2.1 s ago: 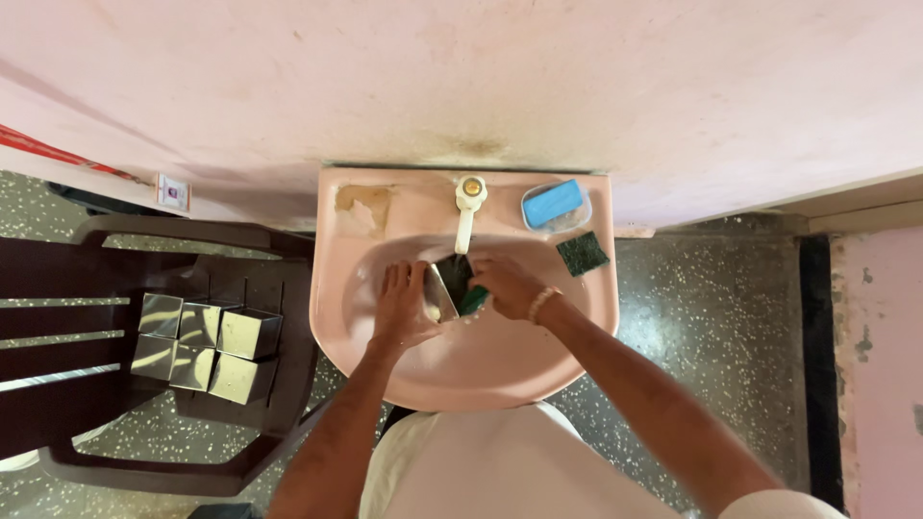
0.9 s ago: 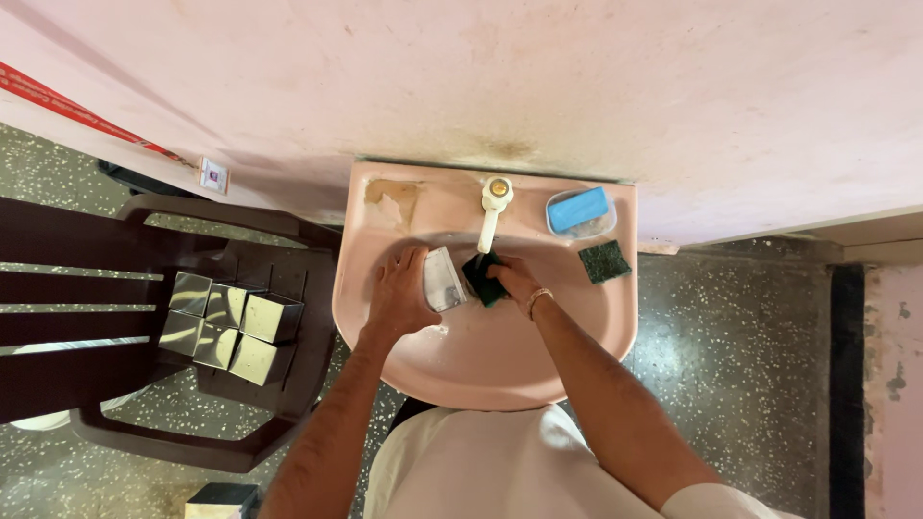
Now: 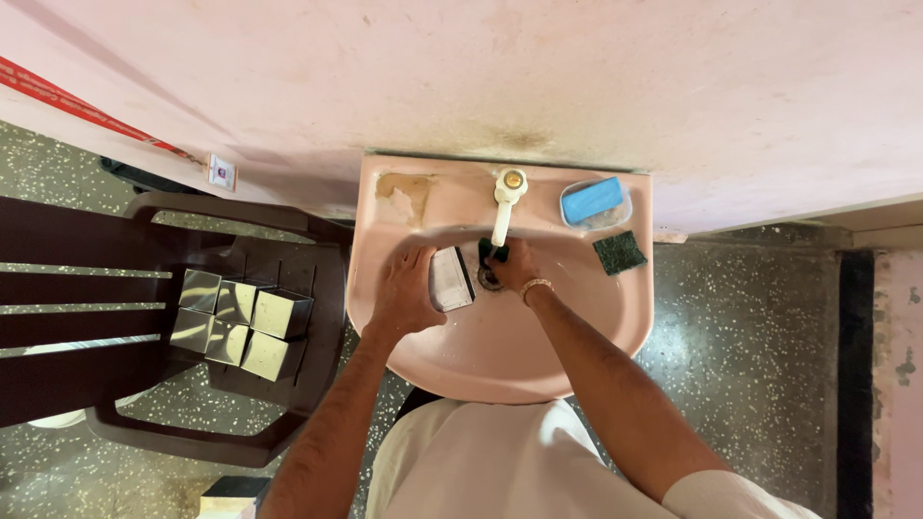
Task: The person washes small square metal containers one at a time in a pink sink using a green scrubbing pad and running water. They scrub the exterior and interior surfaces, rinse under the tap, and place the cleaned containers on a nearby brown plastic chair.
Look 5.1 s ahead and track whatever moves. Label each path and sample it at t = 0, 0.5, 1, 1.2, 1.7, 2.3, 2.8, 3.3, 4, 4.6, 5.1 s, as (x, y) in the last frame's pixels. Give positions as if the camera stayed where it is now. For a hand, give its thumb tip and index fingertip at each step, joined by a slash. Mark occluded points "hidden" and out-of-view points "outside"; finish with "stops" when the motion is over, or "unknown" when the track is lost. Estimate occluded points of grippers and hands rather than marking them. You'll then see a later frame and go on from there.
square metal container: (451, 278) (454, 278) (452, 284) (453, 281) (489, 275) (488, 274) (454, 296) (473, 279) (492, 280) (496, 277) (496, 266)
large green scrubbing pad: (492, 254) (484, 315) (494, 265) (493, 253) (526, 287) (526, 269) (476, 251) (503, 261) (494, 285) (485, 281) (511, 265)
left hand: (441, 315)/(433, 250) (444, 315)/(437, 246) (433, 322)/(425, 260) (436, 314)/(428, 258) (486, 317)/(465, 266) (477, 306)/(460, 243) (460, 307)/(424, 287) (468, 307)/(444, 244) (477, 309)/(473, 249) (471, 288)/(473, 246) (482, 295)/(475, 240)
right hand: (488, 258)/(499, 240) (486, 321)/(491, 293) (483, 267)/(481, 255) (478, 255)/(485, 255) (508, 290)/(514, 293) (510, 267)/(513, 256) (473, 259)/(466, 251) (494, 268)/(494, 257) (511, 283)/(491, 270) (479, 288)/(479, 281) (520, 262)/(512, 261)

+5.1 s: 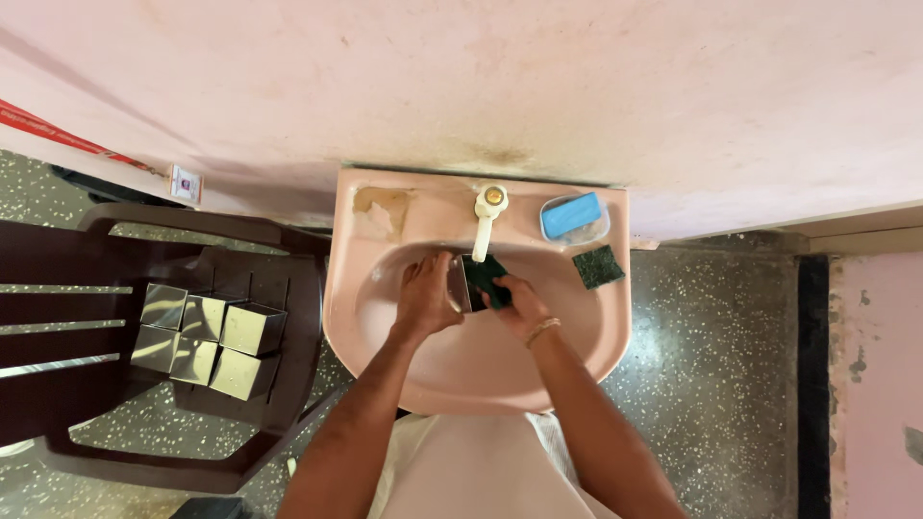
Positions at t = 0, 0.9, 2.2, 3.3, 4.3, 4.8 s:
square metal container: (475, 284) (441, 315) (455, 315) (465, 294) (452, 302) (461, 306)
large green scrubbing pad: (489, 280) (476, 276) (422, 220) stops
left hand: (462, 314)/(453, 259) (445, 325)/(413, 316) (454, 320)/(430, 311) (446, 257)/(449, 302) (430, 277)/(435, 319) (465, 318)/(433, 287)
right hand: (498, 277)/(490, 275) (478, 285)/(486, 262) (484, 270)/(488, 254) (522, 265)/(515, 256) (469, 181)/(510, 193) (562, 293)/(594, 262)

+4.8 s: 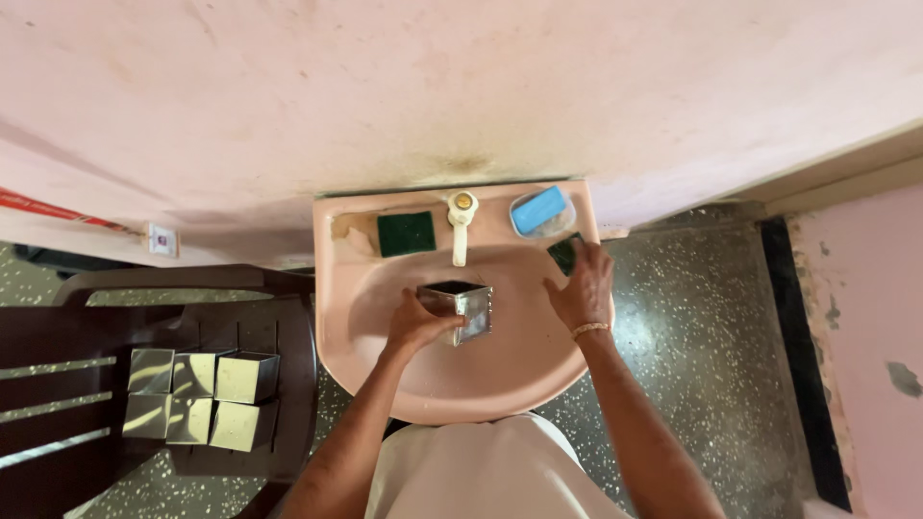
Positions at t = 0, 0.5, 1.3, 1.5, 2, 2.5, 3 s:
small worn green scrubbing pad: (565, 254) (573, 254) (535, 222) (566, 203) (518, 219) (534, 220) (500, 224)
plastic dish with blue soap bar: (542, 213) (542, 213) (539, 213) (535, 217) (526, 213) (519, 217) (515, 211)
left hand: (464, 319)/(428, 296) (450, 347)/(424, 292) stops
right hand: (551, 279)/(575, 246) (574, 257)/(576, 249) (537, 225)/(534, 215) (566, 205)/(566, 197) (521, 233)/(516, 220) (549, 225)/(550, 218) (501, 233)/(505, 217)

